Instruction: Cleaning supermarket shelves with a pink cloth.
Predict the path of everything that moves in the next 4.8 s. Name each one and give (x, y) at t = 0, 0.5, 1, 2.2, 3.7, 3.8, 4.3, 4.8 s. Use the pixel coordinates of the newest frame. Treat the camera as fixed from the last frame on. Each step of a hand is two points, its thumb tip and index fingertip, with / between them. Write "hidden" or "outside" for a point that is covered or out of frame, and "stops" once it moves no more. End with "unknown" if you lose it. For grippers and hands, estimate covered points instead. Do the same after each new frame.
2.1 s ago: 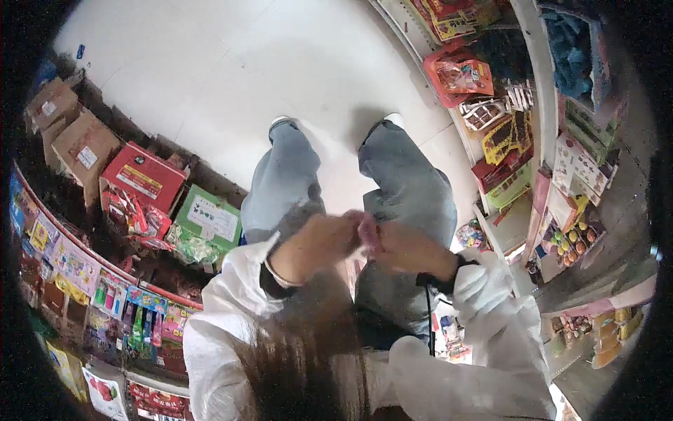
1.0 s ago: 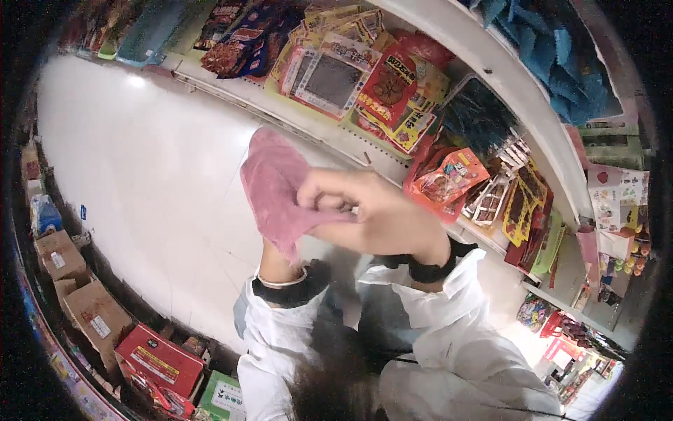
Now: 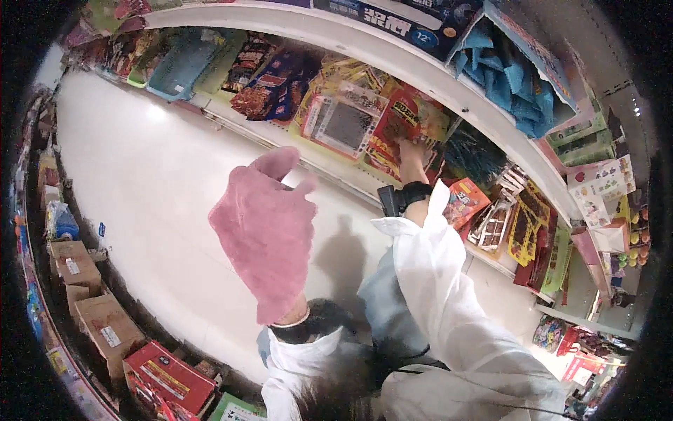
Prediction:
pink cloth: (265, 232) (239, 252) (251, 282) (289, 274) (265, 266) (280, 259) (272, 267) (274, 265)
red snack packet: (400, 121) (388, 107) (275, 210) (322, 222) (285, 222) (301, 214) (291, 231) (289, 211)
left hand: (310, 185)/(293, 174) (228, 209)/(251, 186) (263, 238)/(286, 214) (291, 257)/(294, 233) (273, 241)/(272, 228) (283, 241)/(279, 227) (301, 253)/(287, 234) (309, 260)/(289, 239)
right hand: (405, 139)/(409, 135) (404, 126)/(406, 121) (316, 191)/(320, 197) (342, 225)/(331, 205) (298, 234)/(289, 232) (303, 230)/(291, 232) (299, 253)/(281, 212) (314, 218)/(299, 203)

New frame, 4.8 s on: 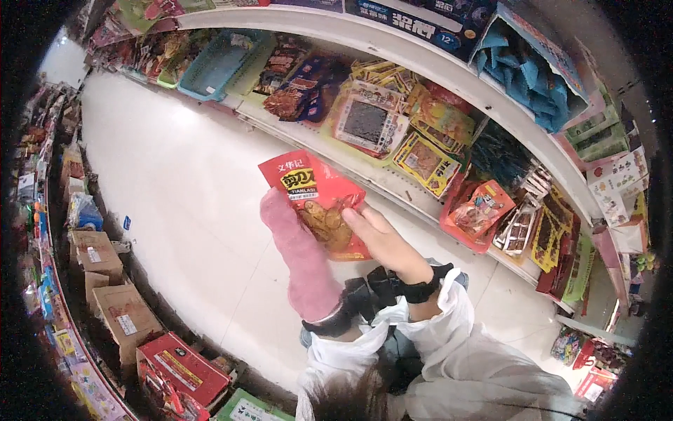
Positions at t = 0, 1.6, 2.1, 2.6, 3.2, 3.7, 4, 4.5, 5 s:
pink cloth: (302, 258) (313, 270) (310, 251) (220, 264) (279, 284) (298, 222) (334, 214) (303, 208) (314, 222)
red snack packet: (319, 206) (362, 179) (438, 135) (437, 141) stops
white packet of dark snack: (367, 117) (367, 117) (367, 117) (367, 117) (367, 117) (360, 132) (373, 140) (392, 155) (356, 192)
left hand: (337, 254)/(317, 234) (353, 232)/(331, 198) (312, 208)/(337, 200) (219, 242)/(232, 217) (277, 263)/(296, 269) (317, 193)/(331, 196) (369, 203)/(369, 198) (324, 205)/(339, 191) (347, 211)/(337, 186)
right hand: (343, 213)/(329, 200) (395, 191)/(387, 176) (438, 165)/(442, 150) (406, 153)/(400, 132) (388, 111)/(391, 106) (383, 122)/(383, 110) (369, 120)/(382, 97) (386, 110)/(384, 105) (347, 184)/(343, 176)

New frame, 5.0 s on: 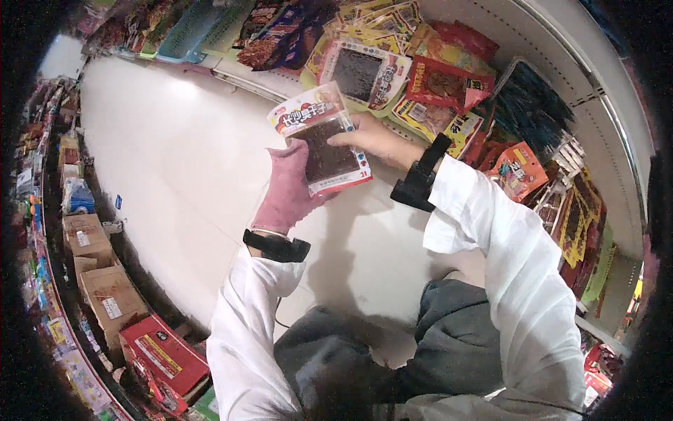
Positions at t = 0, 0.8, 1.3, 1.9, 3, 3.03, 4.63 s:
pink cloth: (287, 189) (288, 194) (293, 194) (304, 192) (302, 195) (301, 196) (311, 199)
white packet of dark snack: (322, 142) (327, 155) (332, 155) (339, 157) (339, 166) (338, 167) (317, 166)
left hand: (330, 175)/(317, 144) (320, 164)/(330, 149) (315, 161)/(322, 149) (326, 152)/(333, 145) (322, 162)/(321, 159) (320, 162)/(320, 159) (349, 170)/(339, 156)
right hand: (331, 141)/(327, 133) (330, 145)/(330, 128) (329, 142)/(329, 121) (338, 139)/(337, 126) (335, 138)/(336, 135) (333, 139)/(335, 136) (304, 148)/(307, 146)

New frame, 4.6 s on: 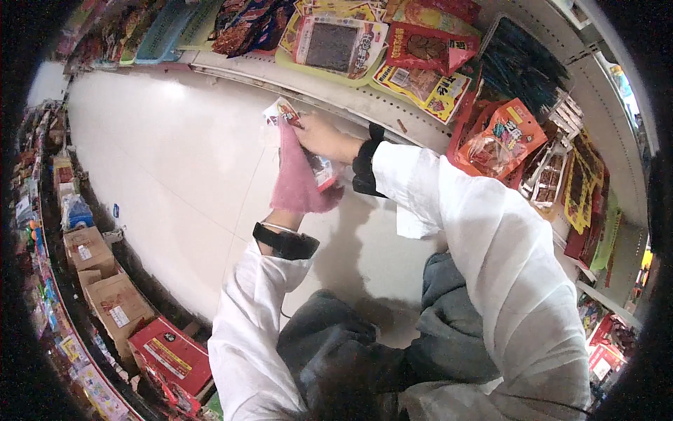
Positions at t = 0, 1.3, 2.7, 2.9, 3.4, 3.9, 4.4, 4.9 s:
pink cloth: (300, 177) (303, 171) (366, 156) (366, 155) (388, 152) (334, 179) (408, 118) (384, 169)
white packet of dark snack: (303, 142) (305, 78) (349, 27) stops
left hand: (335, 142)/(324, 131) (301, 120)/(326, 132) (371, 163)/(372, 143) (369, 165)/(368, 143) (375, 208)/(376, 209) (351, 191)/(347, 206) (430, 177)/(425, 200) (385, 189)/(384, 207)
right hand: (291, 128)/(295, 126) (308, 67)/(315, 78) (386, 124)/(381, 113) (379, 126)/(375, 115) (361, 184)/(357, 170) (356, 165)/(343, 148) (424, 108)/(414, 85) (401, 137)/(386, 106)

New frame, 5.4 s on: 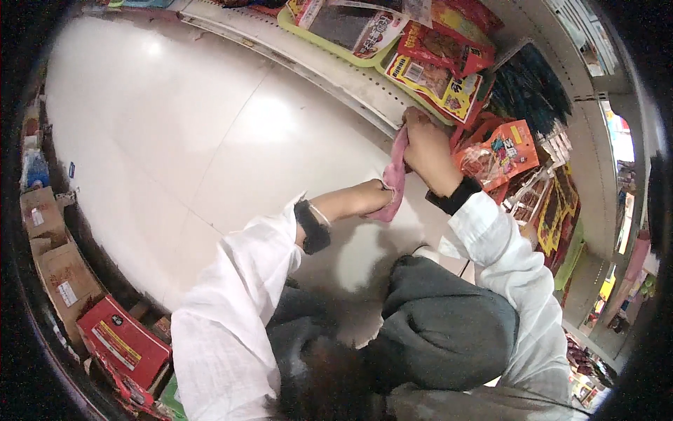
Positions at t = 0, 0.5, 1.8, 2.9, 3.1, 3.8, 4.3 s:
pink cloth: (394, 174) (323, 184) (414, 174) (391, 158) (416, 151) (363, 124) (402, 127)
left hand: (395, 195)/(387, 210) (373, 204)/(376, 216) (416, 198)/(412, 213) (400, 226)/(399, 219) (419, 210)/(421, 213) (348, 109)/(351, 122) (385, 131)/(386, 123)
right hand: (412, 137)/(410, 118) (329, 170)/(322, 161) (420, 125)/(411, 108) (396, 138)/(394, 127) (438, 129)/(440, 120) (383, 142)/(372, 113) (390, 165)/(389, 149)

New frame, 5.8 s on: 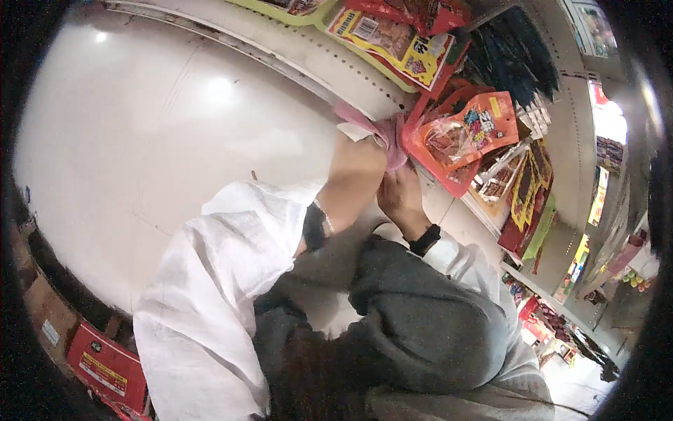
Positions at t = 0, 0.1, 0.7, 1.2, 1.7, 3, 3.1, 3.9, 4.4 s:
pink cloth: (381, 135) (385, 137) (337, 130) (319, 131) (314, 131) (323, 115) (324, 114) (320, 124) (356, 149)
left hand: (357, 171)/(359, 161) (360, 176)/(361, 166) (305, 169)/(300, 156) (313, 185)/(304, 185) (289, 183)/(284, 174) (306, 136)/(305, 116) (308, 136)/(307, 115) (306, 155)/(302, 146) (334, 179)/(328, 177)
right hand: (383, 182)/(379, 159) (394, 189)/(392, 162) (359, 157)/(355, 140) (338, 145)/(333, 115) (340, 155)/(337, 131) (332, 157)/(320, 131) (334, 154)/(322, 130) (346, 153)/(339, 132) (383, 169)/(383, 154)

